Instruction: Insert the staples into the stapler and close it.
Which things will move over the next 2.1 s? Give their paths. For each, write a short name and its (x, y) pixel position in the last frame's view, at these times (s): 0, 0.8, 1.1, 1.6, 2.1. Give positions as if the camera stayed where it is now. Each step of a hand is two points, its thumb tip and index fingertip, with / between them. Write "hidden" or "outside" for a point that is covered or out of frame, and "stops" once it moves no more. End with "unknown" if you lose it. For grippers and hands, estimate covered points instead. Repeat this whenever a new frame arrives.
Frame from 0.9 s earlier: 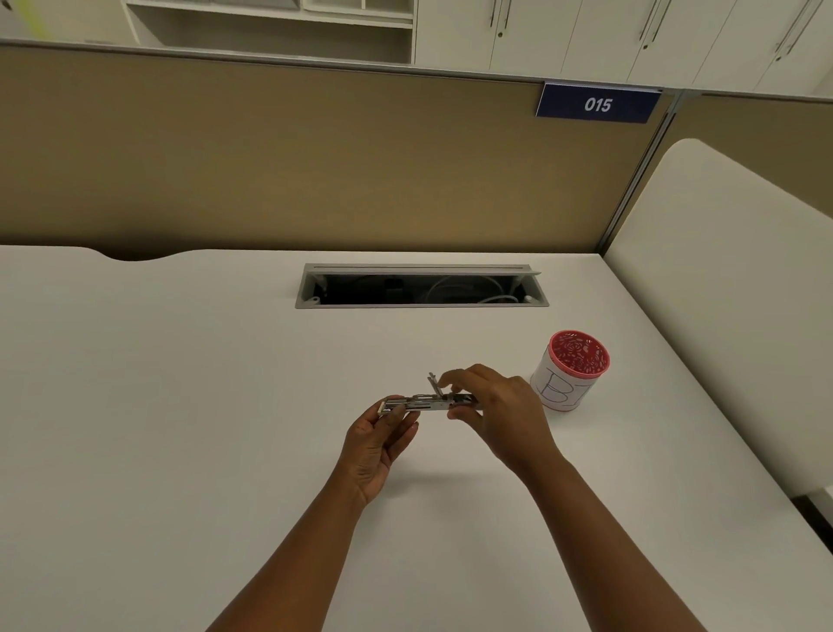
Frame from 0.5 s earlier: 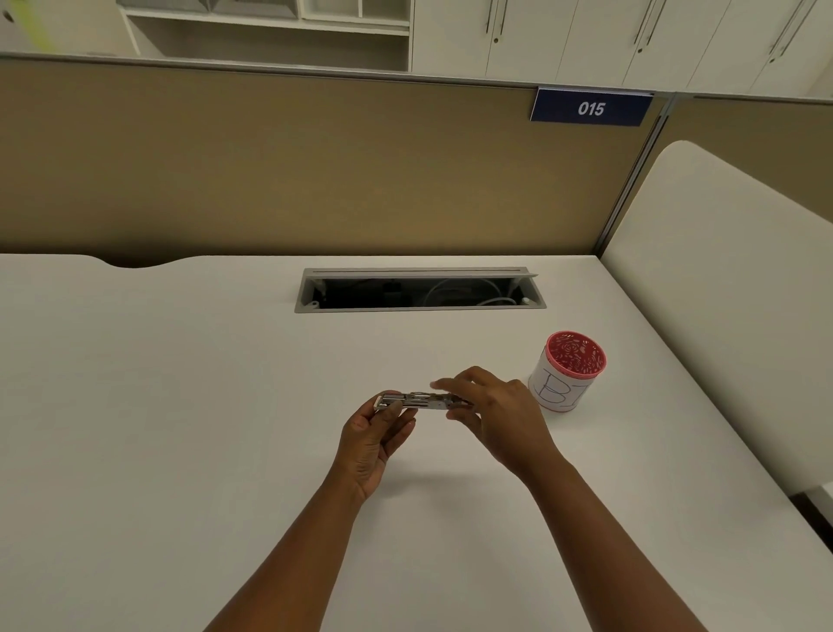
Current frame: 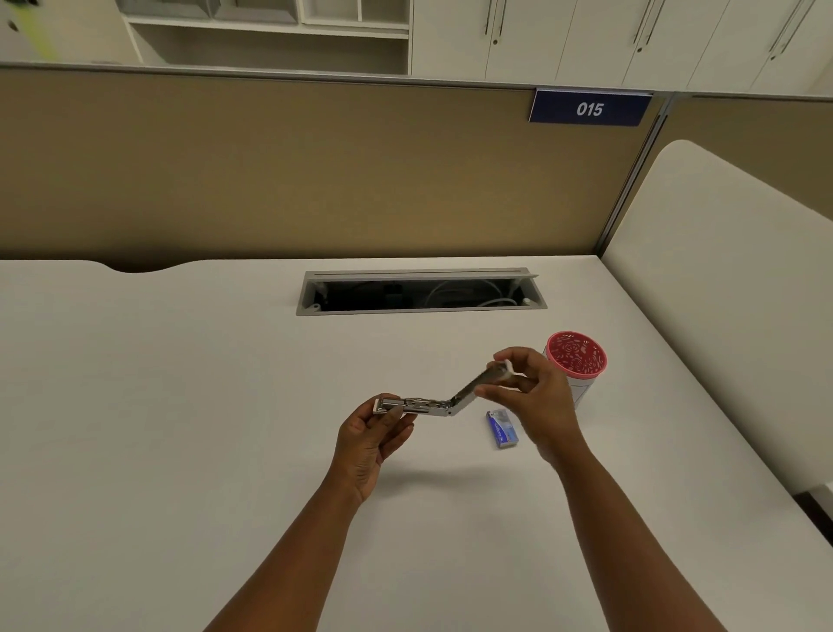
small silver metal stapler: (436, 405) (436, 408) (430, 412) (424, 408) (419, 415)
left hand: (402, 413)/(402, 400) (424, 410)/(412, 375) (417, 416)/(416, 393) (407, 414)/(406, 387) (399, 430)/(391, 394)
right hand: (474, 393)/(491, 359) (418, 422)/(426, 389) (415, 427)/(418, 400) (424, 429)/(425, 398) (436, 426)/(435, 404)

